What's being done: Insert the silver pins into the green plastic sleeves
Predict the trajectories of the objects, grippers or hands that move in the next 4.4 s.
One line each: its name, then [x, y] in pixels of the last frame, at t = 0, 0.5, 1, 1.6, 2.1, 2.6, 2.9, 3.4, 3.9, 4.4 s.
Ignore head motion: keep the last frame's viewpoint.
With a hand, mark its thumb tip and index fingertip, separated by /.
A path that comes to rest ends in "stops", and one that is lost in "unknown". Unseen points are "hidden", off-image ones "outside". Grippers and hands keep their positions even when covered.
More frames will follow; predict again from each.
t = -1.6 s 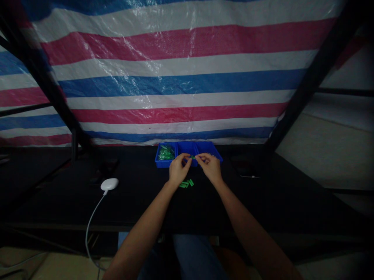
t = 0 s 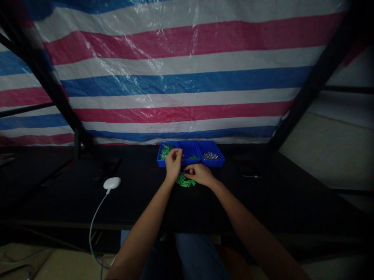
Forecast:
green plastic sleeve: [184, 172] [188, 164] [195, 156] stops
left hand: [182, 150]/[183, 151] [184, 151]/[185, 153] [194, 159]/[195, 157] [193, 159]/[193, 157] [192, 158]/[191, 157] [194, 159]/[193, 156] [194, 160]/[193, 158] [194, 159]/[193, 157] [193, 159]/[194, 158] [194, 161]/[196, 160]
right hand: [186, 175]/[184, 172] [191, 165]/[189, 164] [196, 157]/[194, 154] [193, 159]/[193, 153] [195, 158]/[193, 156] stops

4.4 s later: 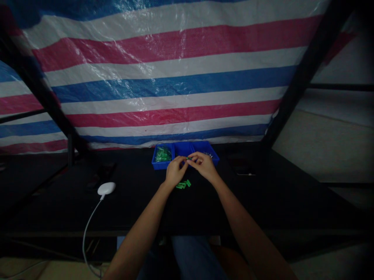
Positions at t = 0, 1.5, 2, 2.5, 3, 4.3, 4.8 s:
green plastic sleeve: hidden hidden hidden hidden hidden [188, 181] [190, 169]
left hand: [188, 162]/[190, 162] [188, 160]/[189, 158] [187, 161]/[188, 160] [187, 160]/[188, 159] [181, 154]/[182, 155] stops
right hand: [188, 161]/[188, 158] [190, 161]/[188, 160] [190, 159]/[188, 159] [188, 162]/[187, 160] [194, 157]/[193, 156] [189, 185]/[186, 180] [191, 170]/[190, 168]

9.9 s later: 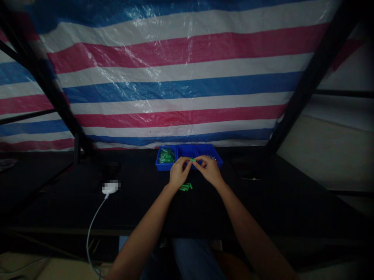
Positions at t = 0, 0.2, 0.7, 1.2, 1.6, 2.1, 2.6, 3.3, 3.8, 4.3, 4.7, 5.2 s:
green plastic sleeve: hidden hidden hidden hidden hidden hidden [184, 182] [188, 164] stops
left hand: [191, 163]/[192, 161] [191, 162]/[192, 161] [193, 163]/[194, 162] [124, 170]/[115, 164] [126, 174]/[117, 171] [120, 168]/[111, 163] [170, 152]/[169, 149] [183, 164]/[183, 162] [189, 168]/[190, 169] [187, 167]/[187, 165] stops
right hand: [194, 163]/[194, 161] [194, 163]/[192, 161] [194, 163]/[192, 161] [195, 159]/[194, 158] [194, 159]/[194, 159] [193, 160]/[191, 159] [184, 186]/[183, 181] [188, 166]/[188, 166] stops

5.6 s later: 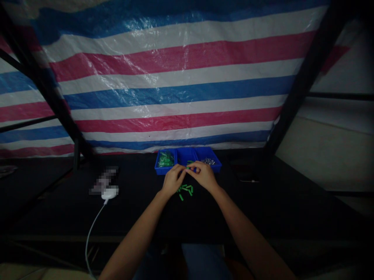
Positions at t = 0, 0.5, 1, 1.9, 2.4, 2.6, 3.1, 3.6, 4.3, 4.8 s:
green plastic sleeve: [186, 169] [187, 169] [187, 168] [188, 168] [186, 166] [187, 165] [190, 162] [191, 163] hidden hidden
left hand: [186, 171]/[188, 171] [187, 172]/[189, 172] [188, 172]/[189, 173] [188, 172]/[189, 169] [185, 169]/[187, 166] [186, 170]/[188, 166] [186, 170]/[188, 166] [192, 178]/[192, 176] [194, 194]/[195, 188] [193, 189]/[193, 183]
right hand: [186, 170]/[187, 169] [187, 170]/[187, 168] [188, 169]/[188, 169] [188, 169]/[189, 171] [188, 169]/[186, 170] [188, 170]/[186, 170] [193, 164]/[192, 165] [196, 162]/[197, 166] [195, 163]/[196, 169] [193, 166]/[194, 172]

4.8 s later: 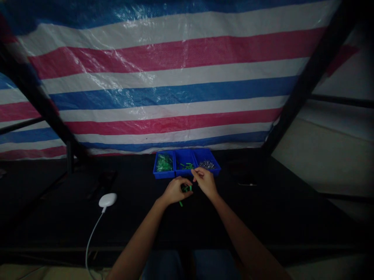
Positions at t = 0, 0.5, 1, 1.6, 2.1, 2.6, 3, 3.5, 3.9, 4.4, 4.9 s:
green plastic sleeve: [191, 188] [185, 177] [185, 169] [185, 173] [185, 172] [188, 172] [187, 172] [187, 172] [187, 172] [187, 170] hidden
left hand: [192, 194]/[192, 188] [187, 181]/[184, 179] [186, 172]/[186, 163] [185, 175]/[185, 172] [186, 174]/[185, 169] [188, 174]/[186, 169] [186, 174]/[187, 172] [186, 176]/[188, 173] [186, 175]/[187, 172] [183, 172]/[184, 168] [177, 168]/[177, 165]
right hand: [192, 171]/[192, 175] [187, 177]/[185, 178] [186, 171]/[186, 170] [188, 174]/[186, 173] [189, 172]/[187, 172] [190, 174]/[187, 174] [189, 174]/[188, 175] [188, 173]/[187, 173] [189, 173]/[188, 173] [191, 171]/[190, 171] [192, 171]/[189, 170]

